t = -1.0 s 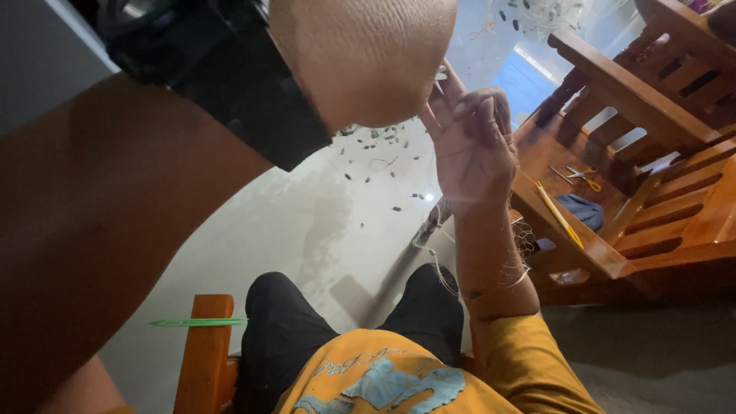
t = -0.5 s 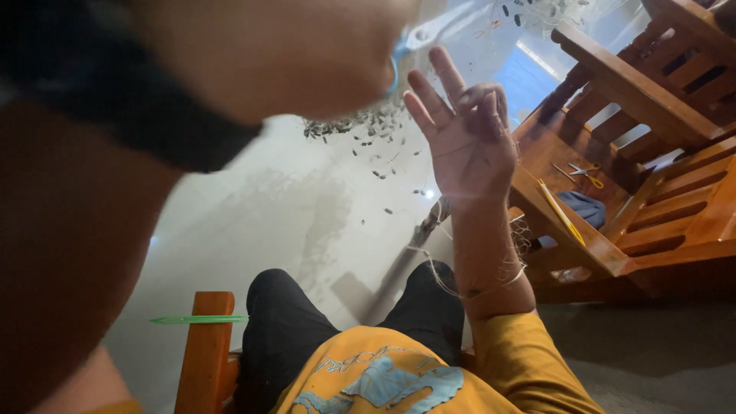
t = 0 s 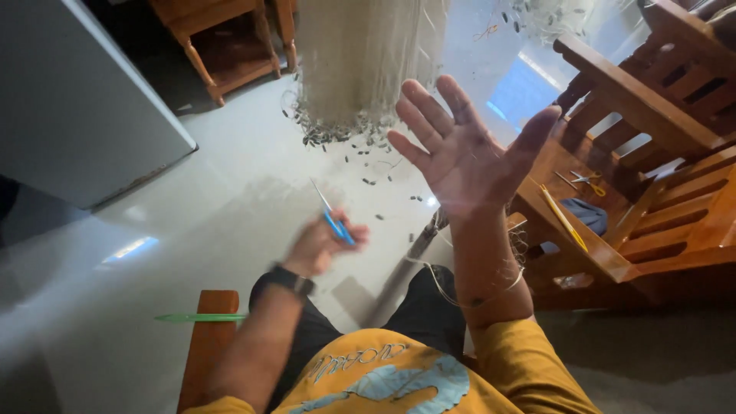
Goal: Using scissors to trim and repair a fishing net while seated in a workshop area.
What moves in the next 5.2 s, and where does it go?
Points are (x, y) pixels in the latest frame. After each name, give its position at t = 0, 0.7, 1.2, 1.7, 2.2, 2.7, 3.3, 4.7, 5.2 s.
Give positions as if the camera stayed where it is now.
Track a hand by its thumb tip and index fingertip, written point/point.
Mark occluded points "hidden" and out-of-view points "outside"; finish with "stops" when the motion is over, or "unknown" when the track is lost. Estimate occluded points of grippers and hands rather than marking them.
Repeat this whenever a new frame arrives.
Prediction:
blue-handled scissors: (332, 219) (245, 234) (221, 260) (224, 258) (254, 252) (337, 214) (490, 115) (529, 91) (535, 98)
translucent fishing net with sinkers: (443, 103) (572, 130) (551, 144) (551, 140) (556, 139) (616, 150) (646, 154) (612, 154) (610, 154)
left hand: (342, 216)/(347, 222) (243, 233)/(258, 224) (218, 262)/(232, 252) (225, 262)/(240, 253) (249, 260)/(271, 246) (339, 219)/(359, 215) (436, 131)/(418, 139) (471, 105)/(453, 99) (473, 111)/(451, 114)
right hand: (555, 117)/(442, 80) (691, 159)/(588, 139) (640, 139)/(563, 157) (625, 130)/(565, 154) (643, 134)/(578, 159) outside/(674, 175) outside/(668, 178) outside/(642, 177) outside/(638, 178)

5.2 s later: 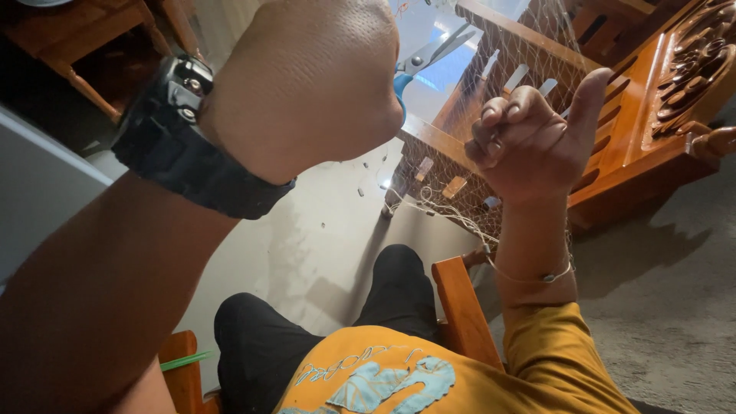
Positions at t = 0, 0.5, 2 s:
blue-handled scissors: (412, 63) (411, 60) (148, 60)
translucent fishing net with sinkers: (495, 103) (492, 104) (472, 103)
left hand: (360, 88)/(337, 95) (363, 79)/(347, 81) (145, 105)/(201, 56)
right hand: (607, 78)/(518, 122) (605, 81)/(515, 124) (567, 69)/(511, 105)

